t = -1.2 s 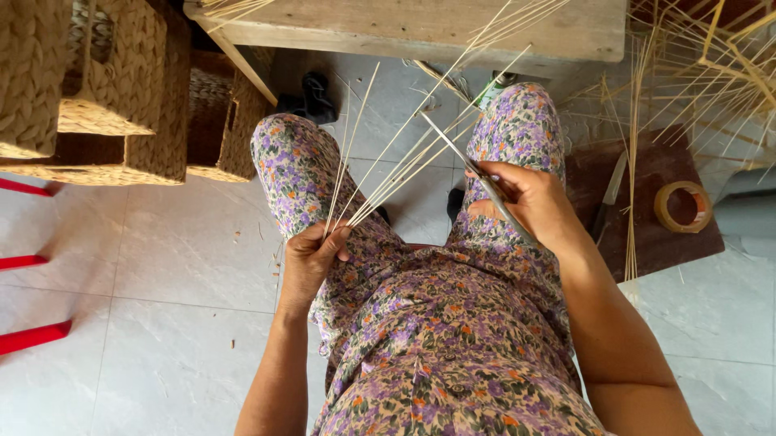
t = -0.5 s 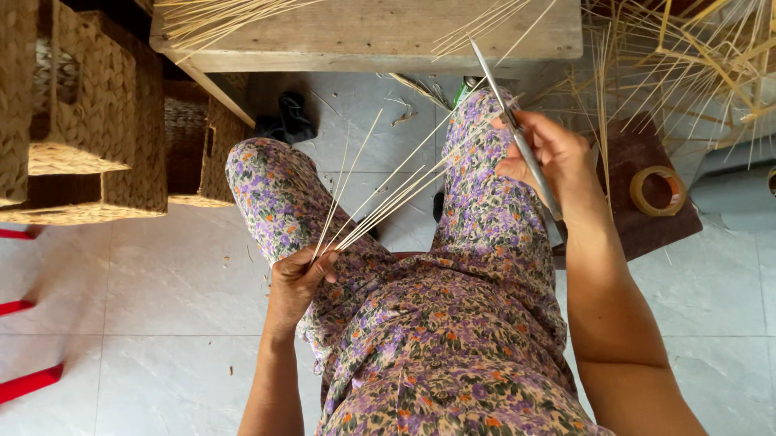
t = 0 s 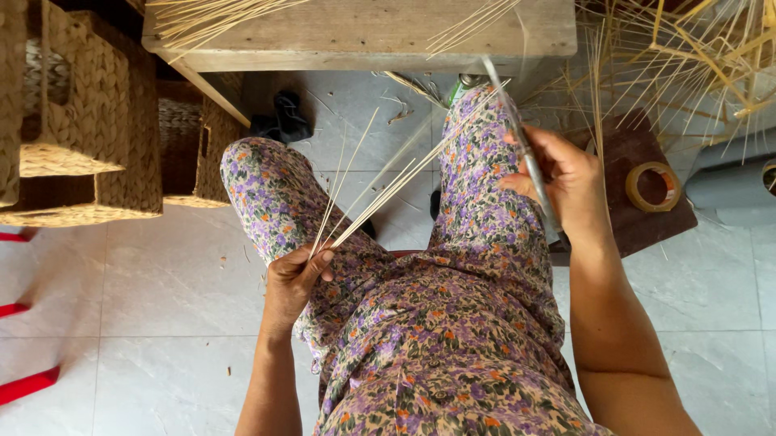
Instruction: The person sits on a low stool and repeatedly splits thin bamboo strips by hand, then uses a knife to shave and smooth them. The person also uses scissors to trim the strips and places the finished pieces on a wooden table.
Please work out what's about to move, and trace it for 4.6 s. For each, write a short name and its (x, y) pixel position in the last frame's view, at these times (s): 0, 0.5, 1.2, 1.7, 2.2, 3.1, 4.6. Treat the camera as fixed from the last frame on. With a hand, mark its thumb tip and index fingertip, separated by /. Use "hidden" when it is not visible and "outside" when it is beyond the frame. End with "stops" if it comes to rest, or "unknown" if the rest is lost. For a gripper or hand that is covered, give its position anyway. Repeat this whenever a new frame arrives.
metal scissors: (524, 145) (456, 197) (455, 195) (430, 193) (426, 194) (436, 189) (430, 194)
bundle of thin bamboo strips: (386, 196) (379, 192) (367, 177) (368, 170) (370, 172) (369, 168) (358, 188)
left hand: (329, 256)/(333, 246) (335, 252)/(337, 240) (318, 245)/(337, 241) (327, 244)/(337, 235) (332, 246)/(335, 230) (331, 247)/(333, 231) (318, 245)/(333, 242)
right hand: (501, 186)/(515, 131) (453, 238)/(453, 188) (447, 230)/(444, 182) (428, 228)/(430, 183) (422, 228)/(422, 180) (426, 223)/(426, 180) (423, 228)/(427, 185)

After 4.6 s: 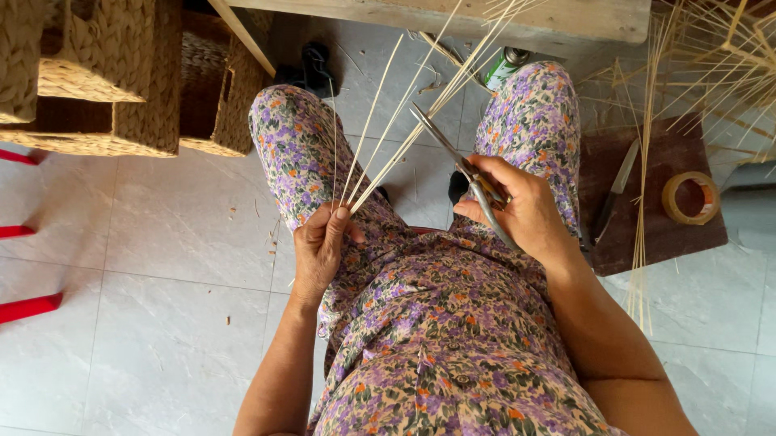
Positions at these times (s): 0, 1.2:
metal scissors: (469, 173) (636, 221)
bundle of thin bamboo strips: (390, 157) (374, 140)
left hand: (342, 211)/(357, 209) (328, 211)/(340, 216)
right hand: (456, 208)/(466, 164) (610, 227)/(642, 221)

